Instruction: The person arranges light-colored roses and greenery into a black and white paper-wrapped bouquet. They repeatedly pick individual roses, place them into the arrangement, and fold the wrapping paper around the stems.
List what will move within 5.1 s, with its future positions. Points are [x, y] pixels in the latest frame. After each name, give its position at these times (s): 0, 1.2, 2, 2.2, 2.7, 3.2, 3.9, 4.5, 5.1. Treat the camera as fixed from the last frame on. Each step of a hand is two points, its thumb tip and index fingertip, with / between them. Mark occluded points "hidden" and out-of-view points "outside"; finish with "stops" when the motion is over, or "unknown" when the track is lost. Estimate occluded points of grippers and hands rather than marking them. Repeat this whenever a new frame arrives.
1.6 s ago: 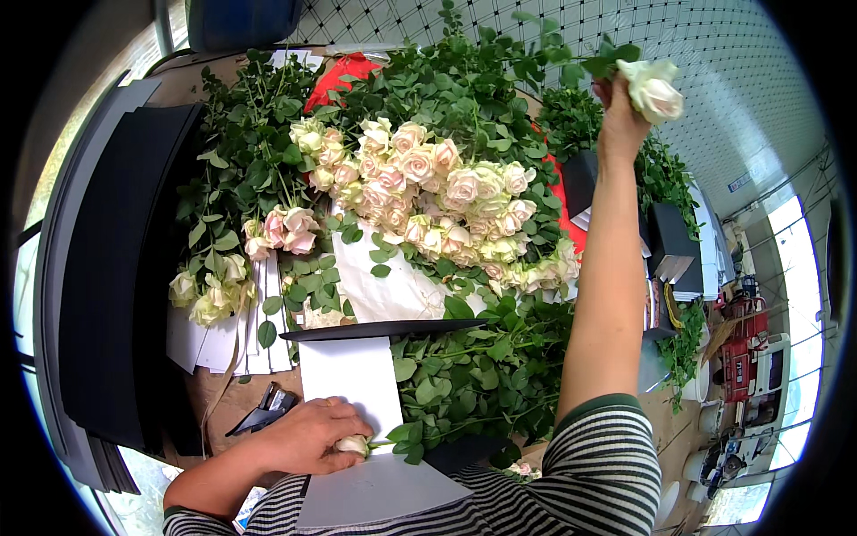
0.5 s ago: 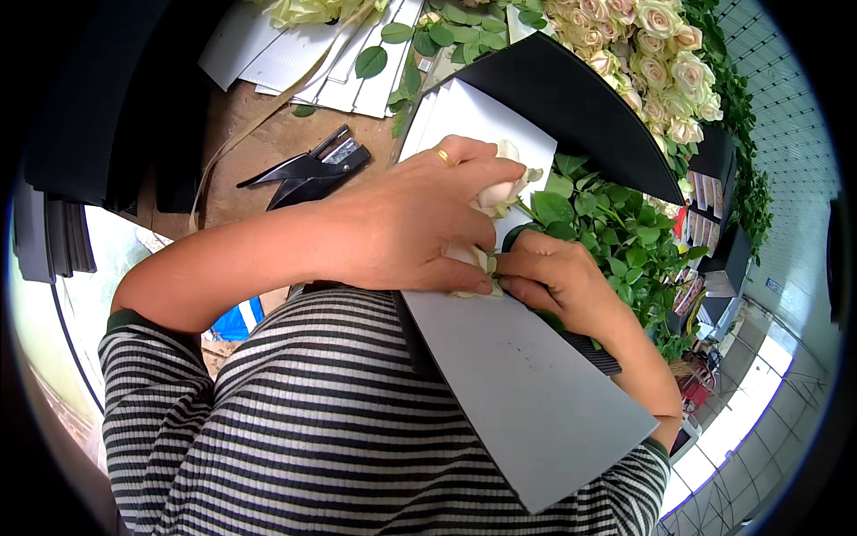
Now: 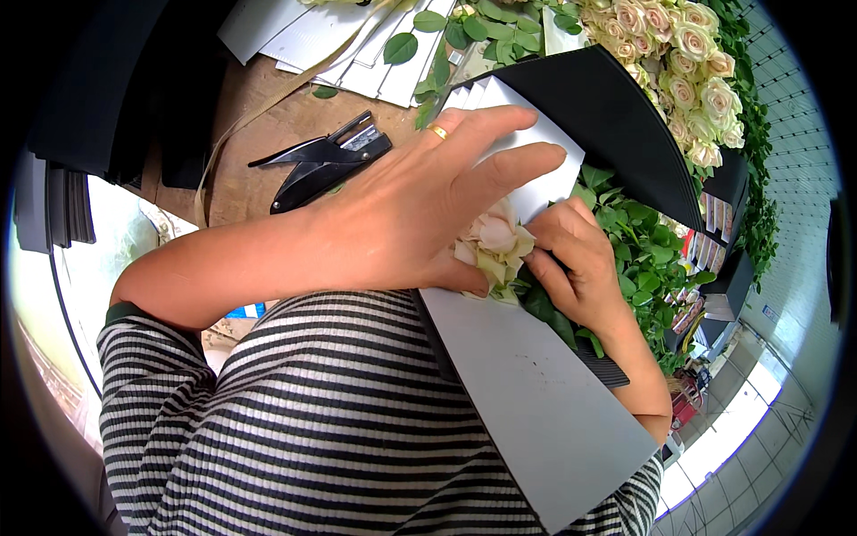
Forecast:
cream rose: [493, 275] [465, 276] [460, 262] [479, 264] [493, 279] [477, 262] [468, 259] [472, 261] [481, 261]
cream rose: [493, 241] [462, 246] [467, 241] [481, 246] [489, 254] [487, 241] [478, 240] [482, 241] [489, 239]
pale pink rose: hidden hidden hidden [552, 163] [507, 195] [496, 207] [494, 205] [504, 209] [509, 197]
pale pink rose: hidden hidden hidden hidden hidden [760, 36] [747, 54] [651, 88] [540, 141]
left hand: [465, 274]/[537, 161] [457, 287]/[482, 233] [460, 279]/[490, 230] [470, 285]/[500, 230] [463, 277]/[498, 218] [467, 288]/[511, 195] [469, 287]/[505, 197] [469, 284]/[516, 199] [469, 285]/[507, 197]

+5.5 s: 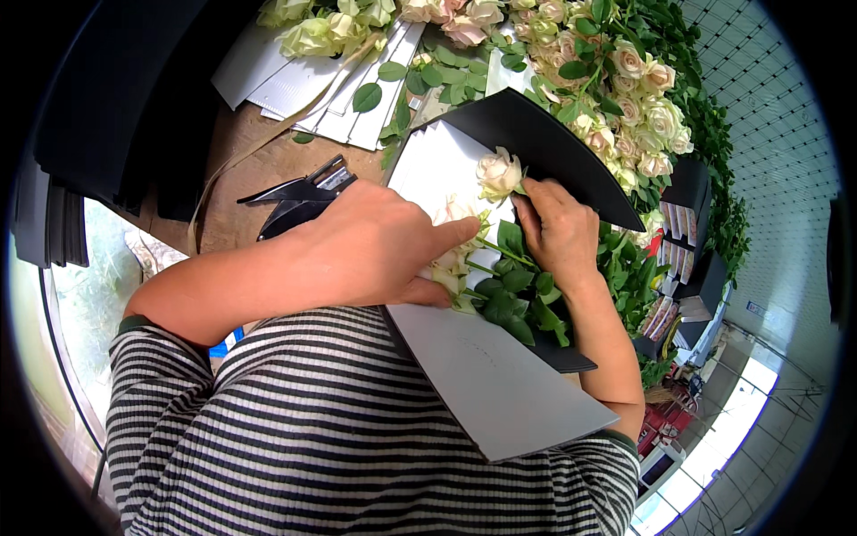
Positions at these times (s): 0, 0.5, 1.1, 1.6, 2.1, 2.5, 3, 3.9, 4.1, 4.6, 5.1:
cream rose: [450, 265] [454, 271] [444, 269] [441, 266] [455, 264] [463, 272] [467, 277] [445, 270] [444, 267] stops
pale pink rose: [459, 225] [449, 229] [458, 245] [453, 239] [463, 212] [459, 198] [461, 199] hidden hidden [464, 239] [465, 230]
pale pink rose: [499, 174] [473, 201] [464, 197] [463, 199] [462, 190] hidden hidden [472, 212] [475, 212] [483, 211] [481, 199]
large pale pink rose: hidden hidden hidden [780, 104] [487, 164] [489, 162] [519, 172] [474, 183] [478, 185] [474, 182] [474, 168]
pink rose: hidden hidden hidden hidden hidden hidden hidden hidden hidden [738, 49] [673, 71]
left hand: [434, 303]/[462, 222] [424, 310]/[462, 229] [428, 302]/[462, 231] [428, 302]/[461, 231] [431, 302]/[465, 234] [439, 307]/[466, 235] [435, 311]/[462, 243] [430, 299]/[459, 242] [429, 301]/[475, 227] [430, 302]/[482, 197] [426, 298]/[471, 190]
right hand: [524, 202]/[527, 183] [499, 223]/[491, 198] [586, 129]/[575, 104] [775, 138]/[789, 115] [559, 227]/[559, 196] [522, 197]/[523, 169] [532, 201]/[530, 175] [668, 103]/[651, 74] [637, 30]/[624, 20] [714, 33]/[714, 24] unknown

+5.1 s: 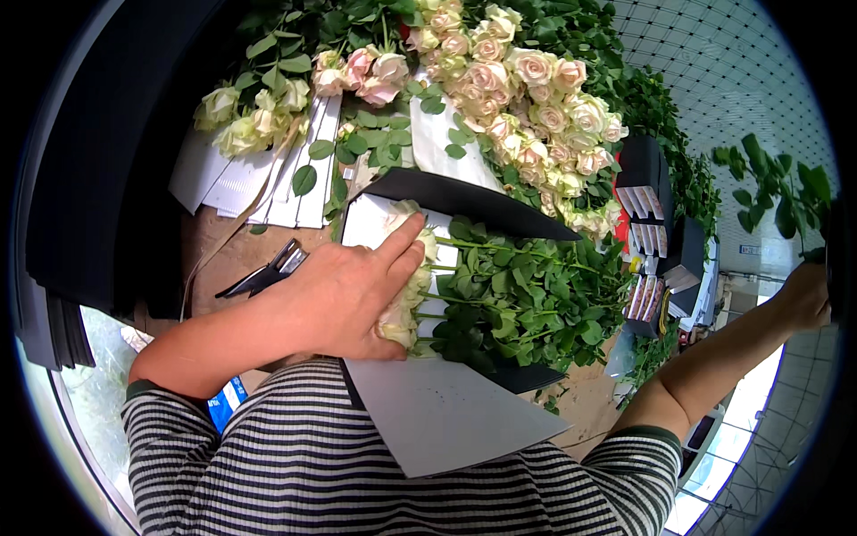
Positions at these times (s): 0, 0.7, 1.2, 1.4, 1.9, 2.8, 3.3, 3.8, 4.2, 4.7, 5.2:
black paper-wrapped rose bouquet: [449, 261] [449, 261] [449, 261] [449, 261] [449, 261] [439, 273] [427, 279] [417, 295] [423, 286] [426, 278] [436, 278]
white paper strip: [445, 413] [445, 413] [445, 413] [445, 413] [416, 276] [416, 240] [411, 325] [396, 320] [396, 320] hidden hidden
cream rose: [398, 332] [416, 336] [406, 338] [392, 333] hidden hidden hidden hidden hidden hidden hidden
cream rose: [399, 316] [419, 316] [404, 317] [395, 313] hidden hidden hidden hidden hidden hidden hidden
pale pink rose: [419, 255] [421, 267] [422, 275] [413, 270] hidden hidden hidden hidden hidden hidden hidden
large pale pink rose: [408, 228] [404, 238] [421, 247] [417, 244] hidden hidden hidden hidden hidden hidden hidden
pink rose: [585, 69] [435, 205] [408, 211] [403, 207] hidden hidden hidden hidden hidden hidden hidden
left hand: [392, 352]/[410, 248] [394, 339]/[401, 281] [389, 345]/[409, 265] [389, 346]/[407, 257] [373, 326]/[401, 271] [430, 345]/[449, 301] [391, 347]/[393, 321] [398, 252]/[380, 272] [392, 257]/[386, 260] [374, 227]/[363, 266] [378, 243]/[380, 243]

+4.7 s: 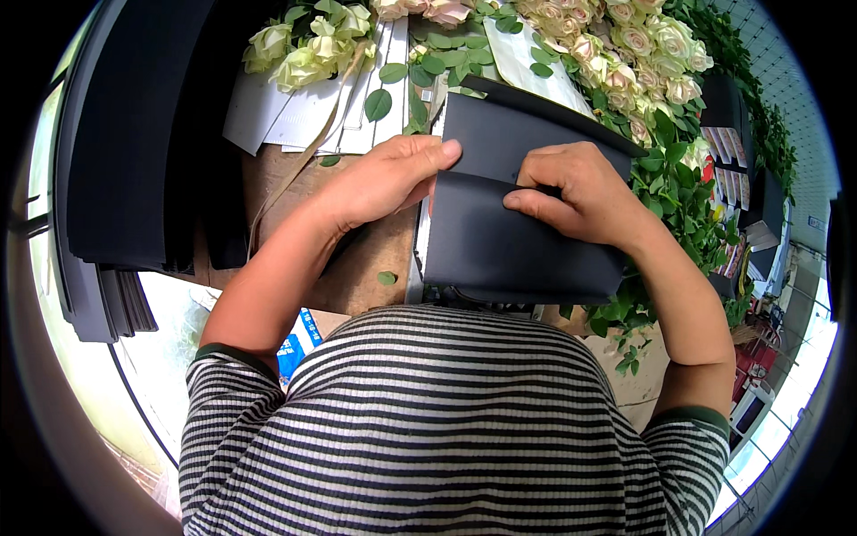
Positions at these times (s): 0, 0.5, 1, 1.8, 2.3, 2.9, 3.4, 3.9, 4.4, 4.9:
black stapler: [341, 248] [341, 248] [350, 233] [370, 198] [421, 184] [341, 118] [396, 113] [401, 113] [372, 272] [386, 242]
left hand: [462, 143]/[451, 189] [466, 163]/[467, 165] [413, 155]/[410, 153] [310, 247]/[362, 186] [389, 222]/[372, 178] [284, 143]/[327, 90] [354, 106]/[386, 70] [357, 116]/[367, 88] [333, 259]/[365, 226] [340, 245]/[350, 214]
right hand: [511, 203]/[533, 196] [502, 197]/[522, 189] [492, 175]/[525, 101] [511, 171]/[540, 110] [510, 172]/[540, 109] [513, 174]/[543, 112] [517, 174]/[545, 115] [517, 169]/[547, 111] [521, 163]/[548, 110] [511, 163]/[541, 113]

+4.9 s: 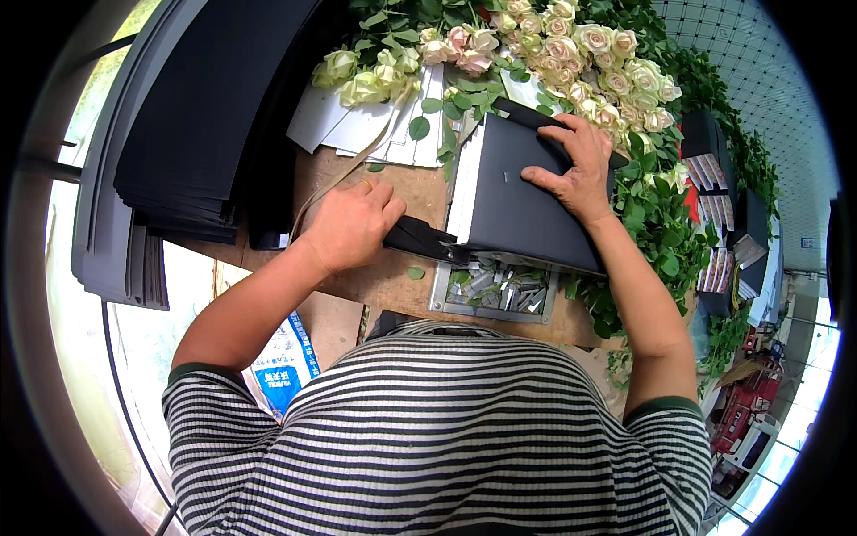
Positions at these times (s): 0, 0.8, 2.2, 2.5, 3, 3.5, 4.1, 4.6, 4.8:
black paper-wrapped rose bouquet: [536, 194] [556, 201] [544, 199] [542, 197] [584, 198] [543, 188] [571, 205] [622, 193] [658, 191]
black stapler: [418, 237] [531, 118] [616, 218] [670, 215] [439, 151] [387, 216] stops
left hand: [375, 240]/[390, 210] [538, 176]/[527, 143] [550, 253]/[567, 183] [560, 255]/[571, 182] [455, 167]/[428, 117] [433, 231]/[429, 205] [496, 226]/[476, 177] [540, 215]/[520, 122] [557, 182]/[541, 109]
right hand: [523, 172]/[545, 133] [552, 140]/[561, 117] [620, 249]/[615, 219] [672, 237]/[667, 203] [533, 249]/[546, 190] [557, 270]/[570, 272] [603, 288]/[578, 270] [664, 275]/[620, 233] [682, 288]/[651, 232]

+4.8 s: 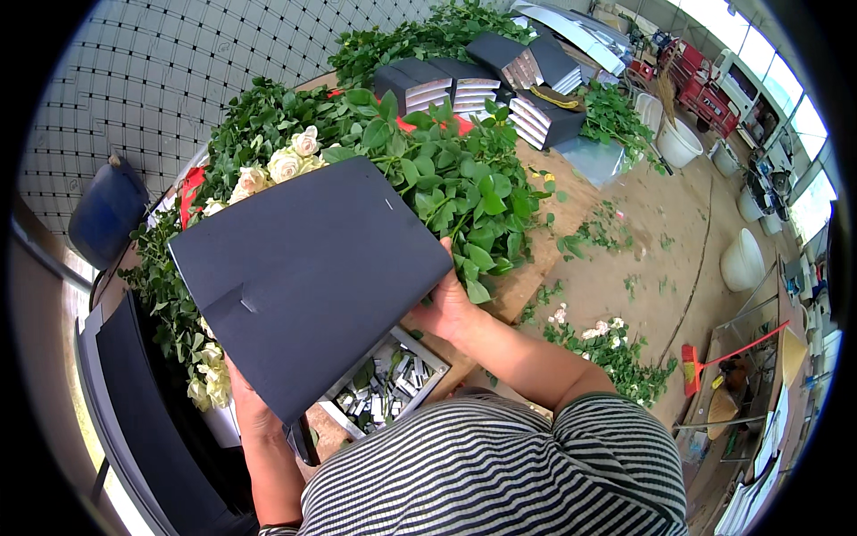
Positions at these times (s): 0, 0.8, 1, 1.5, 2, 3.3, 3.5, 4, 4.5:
black paper-wrapped rose bouquet: [308, 275] [372, 136] [389, 44] [420, 59] [411, 59] stops
black corrugated paper sheet: [154, 422] [154, 422] [154, 422] [154, 422] [154, 422] [280, 259] [260, 315] [299, 312] [319, 296]
left hand: [272, 364]/[245, 324] [303, 214]/[306, 198] [389, 105]/[379, 91] [419, 80]/[392, 79] [317, 180]/[307, 178] [308, 441]/[298, 423] [211, 389]/[230, 379] [280, 348]/[283, 338] [200, 409]/[190, 413]
right hand: [447, 239]/[391, 247] [434, 8]/[384, 49] outside [505, 54]/[497, 57] [468, 169]/[453, 166] [333, 250]/[330, 241] [330, 258]/[329, 248] [383, 279]/[380, 273] [419, 291]/[413, 294]

